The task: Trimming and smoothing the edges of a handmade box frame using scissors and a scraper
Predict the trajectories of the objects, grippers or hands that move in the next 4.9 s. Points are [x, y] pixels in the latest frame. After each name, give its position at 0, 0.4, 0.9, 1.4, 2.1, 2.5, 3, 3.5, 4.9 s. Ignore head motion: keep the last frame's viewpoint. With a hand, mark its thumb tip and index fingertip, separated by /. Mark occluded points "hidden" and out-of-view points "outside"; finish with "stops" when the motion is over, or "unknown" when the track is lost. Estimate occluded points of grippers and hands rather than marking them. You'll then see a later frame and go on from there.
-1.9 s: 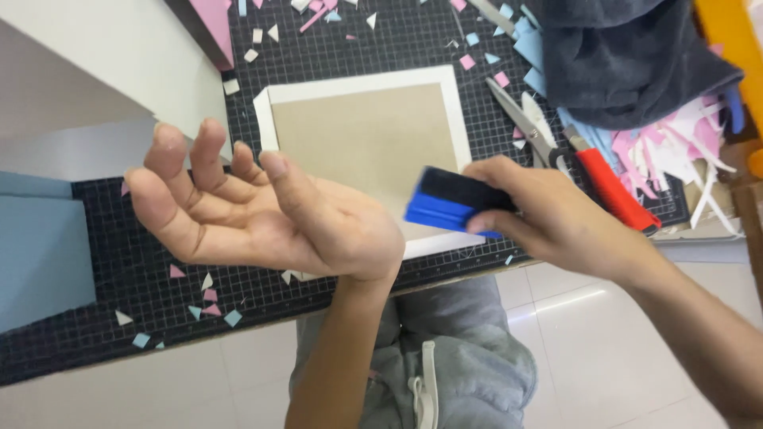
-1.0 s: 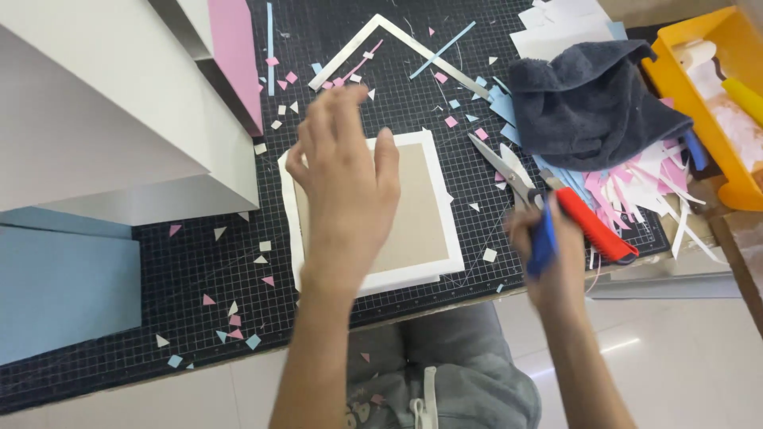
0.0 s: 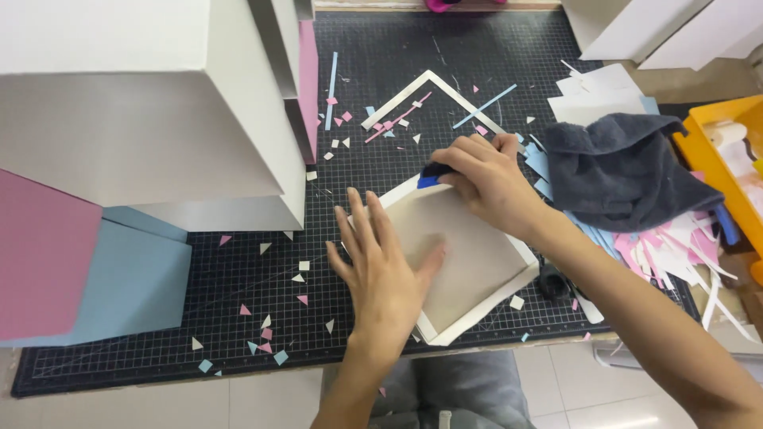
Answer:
blue scraper with black felt edge: [436, 175] [418, 180] [420, 176] [555, 301] [506, 174] [500, 290] [501, 247] [501, 165] [478, 200]
square cardboard panel with white paper border: [439, 256] [436, 250] [437, 251] [440, 250] [429, 239] [417, 234] [422, 235] [422, 239] [443, 231]
left hand: [445, 242]/[368, 195] [446, 241]/[364, 194] [448, 240]/[364, 194] [425, 224]/[355, 191] [469, 187]/[440, 162] [463, 177]/[431, 166] [462, 176]/[431, 166] [464, 176]/[432, 176] [456, 152]/[381, 126]
right hand: [451, 170]/[434, 162] [437, 167]/[418, 174] [435, 164]/[421, 171] [588, 284]/[575, 277] [505, 182]/[512, 163] [494, 292]/[493, 252] [502, 268]/[504, 229] [490, 175]/[509, 138] [472, 209]/[471, 183]

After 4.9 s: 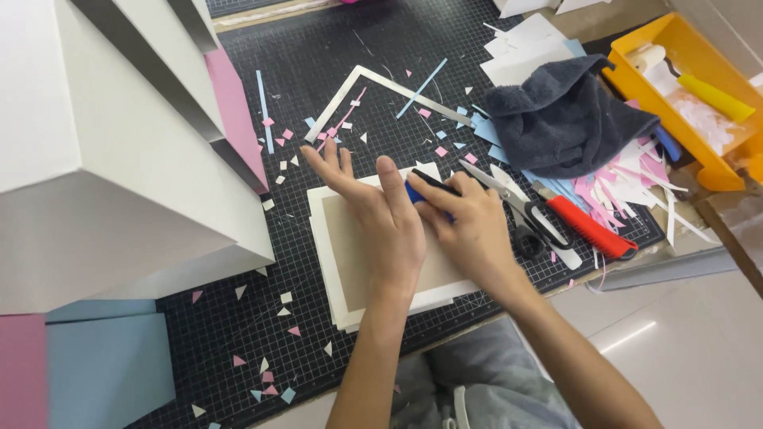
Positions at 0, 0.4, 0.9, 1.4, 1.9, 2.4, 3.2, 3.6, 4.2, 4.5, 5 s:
blue scraper with black felt edge: [427, 192] [446, 201] [451, 243] [452, 252] [466, 232] [465, 258] [455, 226] [448, 234] [427, 143] [445, 193] [467, 264]
square cardboard panel with white paper border: [393, 242] [383, 240] [370, 240] [372, 241] [375, 238] [374, 239] [380, 242] stops
left hand: [382, 161]/[302, 151] [383, 166]/[308, 146] [387, 164]/[315, 141] [392, 166]/[321, 139] [416, 164]/[351, 132] [420, 167]/[362, 135] [423, 185]/[375, 138] [419, 186]/[375, 137] [401, 187]/[368, 136] stops
right hand: [424, 202]/[416, 177] [441, 219]/[436, 189] [446, 258]/[441, 226] [452, 266]/[445, 236] [466, 245]/[460, 209] [464, 267]/[462, 239] [460, 233]/[458, 212] [449, 236]/[444, 220] [422, 156]/[415, 125] [434, 204]/[423, 173] [461, 271]/[450, 237]

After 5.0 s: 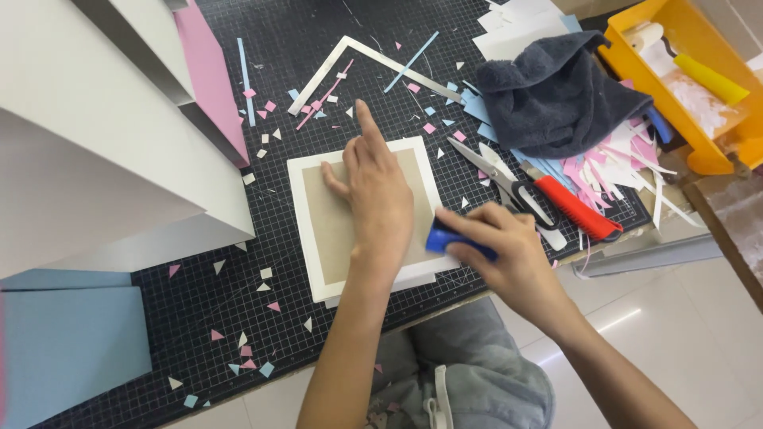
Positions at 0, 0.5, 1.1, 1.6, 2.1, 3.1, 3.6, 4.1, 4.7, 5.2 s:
blue scraper with black felt edge: [457, 238] [494, 213] [477, 210] [468, 187] [460, 153] [458, 146] [446, 103] [440, 86] [452, 128] [430, 120]
left hand: [387, 160]/[357, 101] [390, 155]/[366, 98] [387, 182]/[367, 101] [385, 182]/[365, 102] [389, 181]/[367, 104] [390, 164]/[375, 104] [390, 161]/[376, 105] [388, 165]/[376, 105] [391, 177]/[371, 103] [379, 171]/[368, 99]
right hand: [451, 246]/[440, 211] [476, 225]/[479, 205] [464, 223]/[477, 191] [454, 201]/[467, 168] [442, 171]/[456, 142] [442, 160]/[456, 136] [430, 118]/[442, 89] [424, 100]/[432, 71] [469, 138]/[450, 102] [422, 105]/[411, 88]

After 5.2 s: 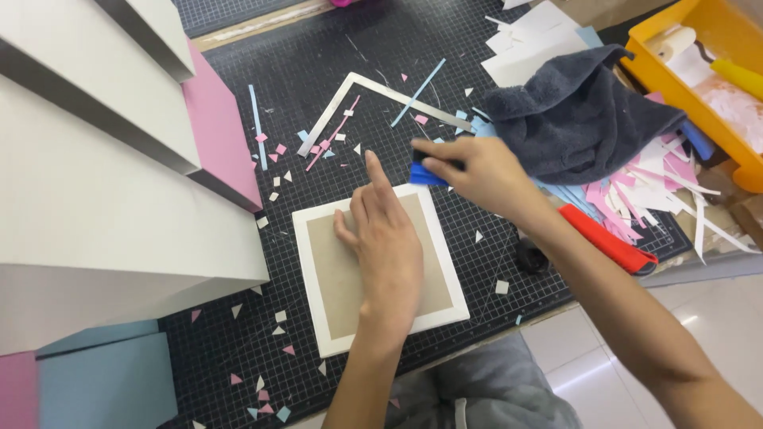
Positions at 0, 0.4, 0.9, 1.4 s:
blue scraper with black felt edge: [433, 169] [432, 158] [445, 251] [487, 292]
left hand: [384, 222]/[367, 156] [386, 216]/[369, 154] [389, 205]/[349, 156] [387, 206]/[346, 154]
right hand: [424, 156]/[412, 138] [423, 161]/[423, 163] [445, 257]/[428, 229] [489, 290]/[485, 273]

